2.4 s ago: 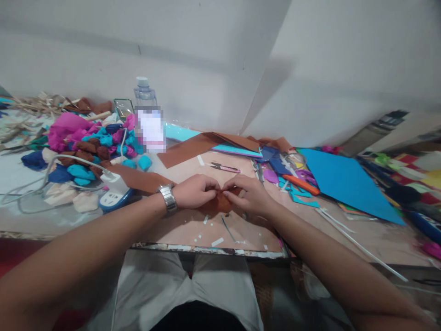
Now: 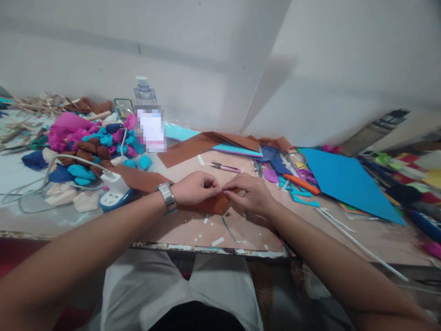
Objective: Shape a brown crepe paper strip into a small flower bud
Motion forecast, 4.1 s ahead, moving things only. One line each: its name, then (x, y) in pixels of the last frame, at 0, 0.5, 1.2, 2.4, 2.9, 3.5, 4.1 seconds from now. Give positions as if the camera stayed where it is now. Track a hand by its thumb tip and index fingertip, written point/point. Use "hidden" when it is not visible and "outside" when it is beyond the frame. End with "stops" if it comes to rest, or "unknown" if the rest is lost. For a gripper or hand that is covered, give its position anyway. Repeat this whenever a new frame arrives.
right hand: (225, 191)/(222, 191) (224, 192)/(222, 193) (225, 195)/(224, 198) (226, 190)/(223, 189) (225, 190)/(223, 191) (226, 196)/(227, 199) (225, 193)/(224, 197)

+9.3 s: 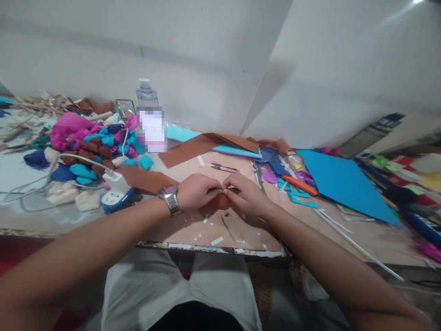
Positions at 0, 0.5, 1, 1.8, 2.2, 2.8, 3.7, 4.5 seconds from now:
left hand: (221, 191)/(218, 195) (219, 192)/(220, 196) (218, 192)/(218, 195) (220, 193)/(218, 196) (220, 193)/(219, 197) (223, 192)/(214, 201) (212, 190)/(218, 197) (224, 190)/(218, 198)

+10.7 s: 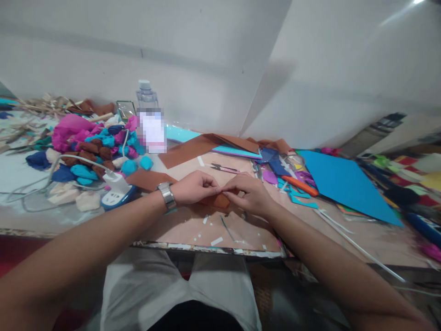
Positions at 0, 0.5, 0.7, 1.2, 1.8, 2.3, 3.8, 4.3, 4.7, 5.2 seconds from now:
left hand: (225, 189)/(219, 197) (224, 189)/(219, 196) (224, 188)/(219, 195) (220, 188)/(215, 193) (221, 189)/(220, 191) (217, 188)/(216, 190) (220, 188)/(217, 194) (218, 189)/(216, 196) (213, 189)/(218, 196) (223, 195)/(220, 192)
right hand: (225, 191)/(222, 192) (224, 191)/(222, 192) (225, 190)/(223, 191) (226, 188)/(225, 190) (226, 188)/(225, 190) (227, 186)/(225, 184) (226, 189)/(224, 188) stops

